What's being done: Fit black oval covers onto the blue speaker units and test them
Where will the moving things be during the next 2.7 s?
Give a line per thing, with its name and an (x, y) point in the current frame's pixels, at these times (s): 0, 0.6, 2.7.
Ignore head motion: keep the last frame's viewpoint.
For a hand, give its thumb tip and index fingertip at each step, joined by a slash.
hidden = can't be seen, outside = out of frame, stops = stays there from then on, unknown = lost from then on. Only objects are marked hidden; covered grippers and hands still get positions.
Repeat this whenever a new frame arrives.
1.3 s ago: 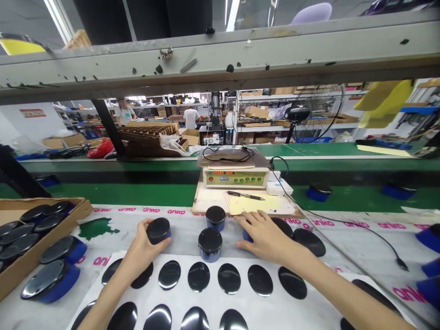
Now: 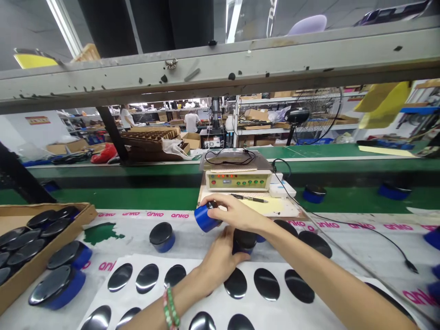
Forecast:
blue speaker with black top: (207, 216) (190, 247) (191, 242)
blue speaker with black top: (314, 246) (314, 246) (315, 230)
left hand: (245, 253)/(241, 224) (184, 242)/(182, 234) (295, 191)/(331, 217)
right hand: (208, 210)/(200, 206) (184, 253)/(177, 239) outside/(387, 276)

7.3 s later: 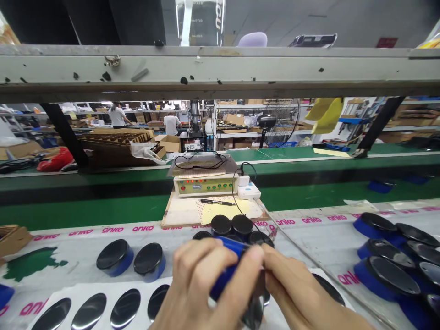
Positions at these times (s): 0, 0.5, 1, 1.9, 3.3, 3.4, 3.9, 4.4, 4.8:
blue speaker with black top: (202, 238) (202, 238) (202, 238) (204, 227) stops
blue speaker with black top: (241, 226) (241, 226) (241, 226) (241, 226) (251, 228) (251, 232) (255, 231) stops
blue speaker with black top: (261, 241) (261, 241) (261, 241) (261, 241) (239, 249) (243, 256) (225, 235) (216, 241) (155, 213)
blue speaker with black top: (235, 272) (247, 290) (225, 278) (270, 245) (274, 253) stops
black charging test cable: (241, 213) (253, 227) (253, 218) (254, 208) (233, 198) (231, 195) (228, 191) (222, 194) (223, 203)
right hand: (271, 271)/(250, 274) (262, 295)/(251, 304) unknown

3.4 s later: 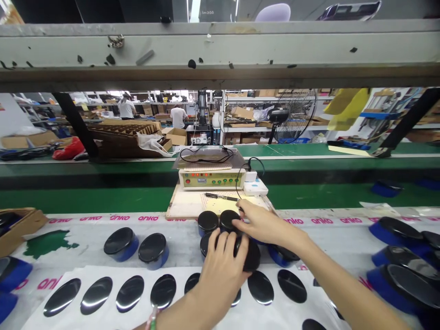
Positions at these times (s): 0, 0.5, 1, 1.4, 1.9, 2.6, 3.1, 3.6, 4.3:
blue speaker with black top: (230, 221) (230, 221) (230, 221) (230, 221) (229, 222) (242, 236) (252, 246) (255, 249) (181, 189)
blue speaker with black top: (247, 254) (233, 233) (232, 237) (164, 203) (145, 228) stops
black charging test cable: (238, 191) (235, 186) (228, 189) (227, 200) (245, 195) (231, 191) (232, 191) (233, 212) (233, 238)
left hand: (248, 267)/(246, 236) (239, 255)/(233, 209) (227, 247)/(229, 214) (171, 215)/(165, 192) (153, 219)/(151, 215) (254, 274)/(236, 207) (267, 275)/(237, 217) (253, 271)/(236, 214) (194, 201)/(181, 181)
right hand: (237, 220)/(237, 216) (239, 206)/(236, 195) (235, 229)/(254, 232) (245, 211)/(251, 211) (223, 224)/(230, 219) (259, 219)/(258, 222) (255, 212)/(243, 232) unknown

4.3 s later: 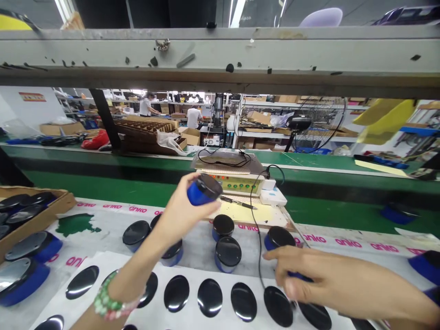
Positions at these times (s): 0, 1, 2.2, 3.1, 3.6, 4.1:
blue speaker with black top: (204, 190) (184, 176) (192, 182) (155, 170) hidden hidden
blue speaker with black top: (300, 273) hidden hidden hidden hidden (299, 264)
left hand: (219, 204)/(205, 182) (198, 179)/(193, 172) (183, 164)/(193, 173) (131, 151)/(147, 158) unknown
right hand: (274, 265)/(260, 257) (219, 204)/(219, 200) (215, 180)/(214, 181) (203, 174)/(193, 162) unknown

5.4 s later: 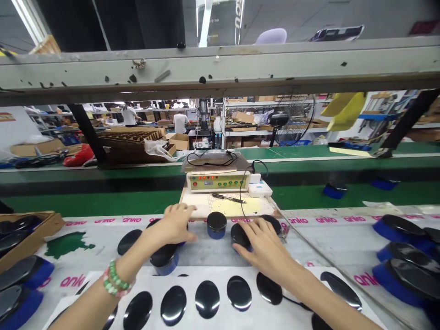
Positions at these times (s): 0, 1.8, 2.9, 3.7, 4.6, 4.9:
blue speaker with black top: (242, 237) (258, 249) stops
blue speaker with black top: (334, 190) (315, 186) (259, 237) (257, 232) (245, 215) (249, 219)
black charging test cable: (243, 209) (243, 209) (317, 227) (263, 201) (261, 197) (260, 198)
right hand: (235, 246)/(234, 226) (302, 181)/(303, 177) (389, 264)/(397, 264) (273, 237)/(278, 237) (274, 229)/(271, 238) (280, 235)/(274, 241)

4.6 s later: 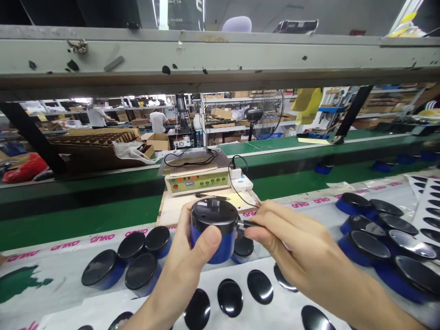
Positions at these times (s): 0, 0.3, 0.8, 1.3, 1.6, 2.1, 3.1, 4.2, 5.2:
blue speaker with black top: (214, 229) (219, 233) (233, 244) (250, 260) (247, 258) (252, 257) (260, 213) (176, 257) (177, 256)
black charging test cable: (239, 195) (239, 195) (230, 199) (234, 202) (234, 202) (280, 204) (249, 175) (251, 197) (238, 196)
left hand: (218, 219)/(215, 203) (226, 228)/(216, 207) (249, 266)/(246, 217) (248, 270)/(279, 282) (255, 277)/(274, 260) (251, 265)/(256, 223) (272, 234)/(257, 189) (183, 266)/(188, 239) (249, 262)/(239, 227)
right hand: (252, 231)/(250, 241) (258, 237)/(253, 244) (256, 244)/(246, 250) (262, 258)/(253, 261) (261, 262)/(254, 268) (276, 262)/(267, 259) (264, 202)/(274, 201) (271, 237)/(279, 226) (262, 231)/(267, 228)

